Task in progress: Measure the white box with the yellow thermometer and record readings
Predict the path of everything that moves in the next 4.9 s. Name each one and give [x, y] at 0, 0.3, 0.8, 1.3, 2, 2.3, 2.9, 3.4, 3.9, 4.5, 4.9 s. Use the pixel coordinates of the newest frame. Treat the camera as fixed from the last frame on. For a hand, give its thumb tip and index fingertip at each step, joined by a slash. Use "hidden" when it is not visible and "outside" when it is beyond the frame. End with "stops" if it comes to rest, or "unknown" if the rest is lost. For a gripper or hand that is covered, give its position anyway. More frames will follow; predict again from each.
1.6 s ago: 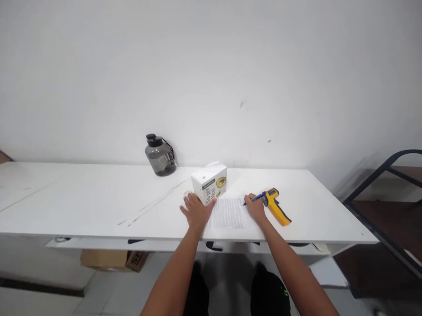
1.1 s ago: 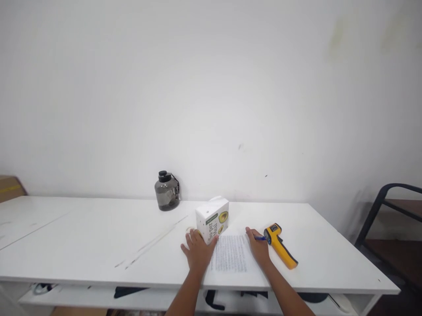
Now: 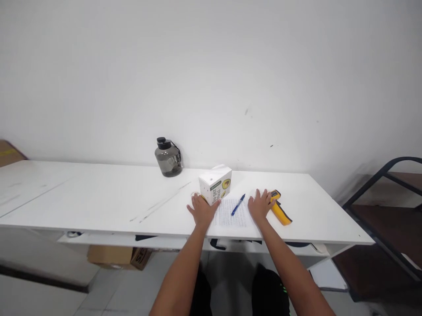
yellow infrared thermometer: [279, 207] [268, 199] [272, 203] [233, 196] [232, 187] [260, 191] [278, 204] stops
blue pen: [238, 205] [238, 205] [238, 205] [238, 205] [238, 205] [238, 205] [238, 205] [253, 220] [252, 214] [268, 209] [267, 209]
right hand: [253, 199]/[257, 191] [261, 197]/[267, 190] [264, 204]/[275, 198] [236, 200]/[232, 192] [237, 191]/[235, 187] [258, 194]/[262, 186] [258, 203]/[258, 196] [252, 205]/[250, 199] [255, 208]/[253, 202] [258, 203]/[256, 212] [257, 205]/[258, 214]

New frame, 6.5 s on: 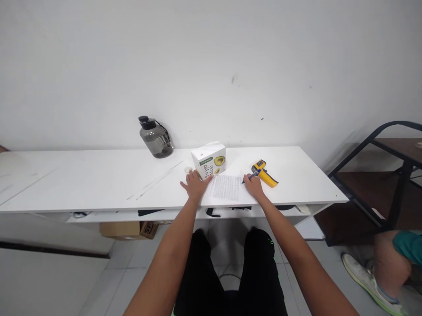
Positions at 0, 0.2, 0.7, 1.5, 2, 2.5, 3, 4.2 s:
white box with avocado print: [209, 161] [209, 161] [209, 161] [209, 161] [209, 161] [207, 162] [215, 186] [207, 169]
yellow infrared thermometer: [264, 173] [264, 173] [264, 173] [264, 173] [260, 169] [258, 170] [241, 206] [264, 178]
blue pen: [251, 176] [252, 176] [253, 176] [235, 179] stops
left hand: [212, 175]/[195, 170] [212, 175]/[196, 170] [212, 175]/[196, 170] [211, 175]/[198, 171] [211, 175]/[198, 172] [208, 176]/[200, 176] [210, 202]/[203, 192] [205, 182]/[198, 179]
right hand: [245, 175]/[248, 183] [246, 175]/[248, 183] [246, 174]/[245, 181] [248, 175]/[246, 169] [258, 169]/[266, 171] [254, 173]/[262, 172] [247, 207]/[243, 195] [260, 182]/[269, 178]

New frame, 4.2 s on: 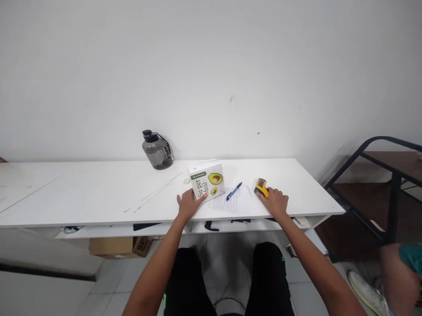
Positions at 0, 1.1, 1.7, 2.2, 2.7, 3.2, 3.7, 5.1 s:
blue pen: [234, 191] [234, 191] [232, 192] [250, 190] [252, 191] stops
right hand: [258, 193]/[268, 189] [259, 193]/[265, 184] [238, 187]/[237, 188] [243, 184]/[242, 189] [244, 188]/[245, 196] stops

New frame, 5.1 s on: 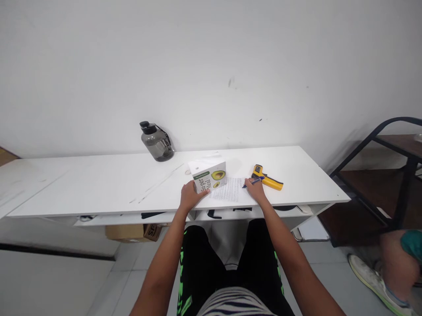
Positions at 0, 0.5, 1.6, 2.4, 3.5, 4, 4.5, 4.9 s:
white box with avocado print: [208, 175] [209, 175] [208, 174] [207, 178] [218, 171] [218, 174] [198, 179] [193, 171]
yellow infrared thermometer: [266, 178] [266, 178] [257, 174] [259, 176] [242, 187] [237, 195] [265, 182] [262, 175]
blue pen: [253, 182] [254, 186] [217, 207] stops
left hand: [209, 190]/[199, 184] [208, 190]/[198, 185] [206, 189]/[198, 182] [205, 191]/[194, 183] [218, 191]/[207, 181] [217, 195]/[204, 183] [199, 192]/[187, 190] [198, 187]/[184, 185]
right hand: [246, 179]/[246, 186] [245, 178]/[243, 179] [263, 174]/[267, 171] [266, 175]/[266, 177] [260, 178]/[248, 184] [259, 182]/[246, 187] [276, 178]/[274, 180] [269, 174]/[274, 175]

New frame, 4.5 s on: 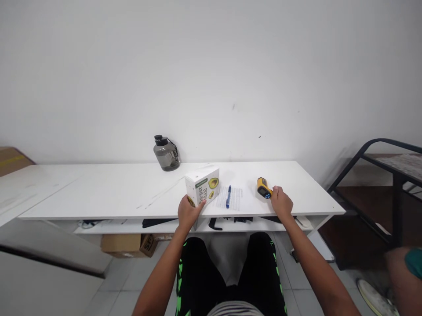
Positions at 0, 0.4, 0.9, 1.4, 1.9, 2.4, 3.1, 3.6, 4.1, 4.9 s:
white box with avocado print: [203, 186] [198, 179] stops
blue pen: [228, 197] [228, 197] [228, 197] [219, 192] [260, 190] [254, 188] stops
left hand: [204, 199]/[193, 197] [202, 195]/[190, 193] [203, 195]/[191, 194] [203, 197]/[192, 195] [203, 196]/[191, 194] [203, 196]/[191, 194] [203, 198]/[188, 190] [231, 214]/[234, 204] stops
right hand: [275, 187]/[273, 190] [268, 184]/[273, 185] [253, 184]/[251, 179] [231, 193]/[229, 191] [247, 188]/[245, 192] [245, 191]/[244, 197] stops

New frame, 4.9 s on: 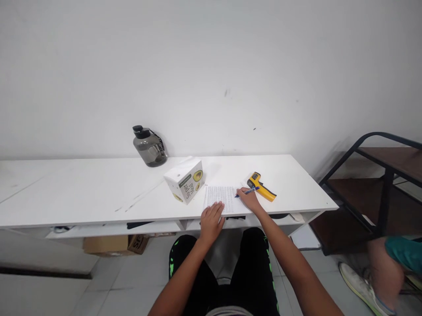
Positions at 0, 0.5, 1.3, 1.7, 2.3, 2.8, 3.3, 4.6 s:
blue pen: [247, 192] [246, 193] [247, 192] [249, 194] [227, 194] [220, 189] stops
left hand: [221, 216]/[225, 204] [221, 216]/[225, 204] [221, 215]/[225, 205] [220, 214]/[213, 199] [192, 190]/[173, 184] [192, 191]/[173, 184] [191, 192]/[175, 185] [188, 190]/[176, 186]
right hand: [238, 190]/[237, 196] [238, 190]/[237, 196] [239, 191]/[238, 197] [239, 188]/[236, 192] [240, 192]/[235, 183] [239, 191]/[236, 185] [246, 188]/[250, 180] [252, 186]/[258, 177]

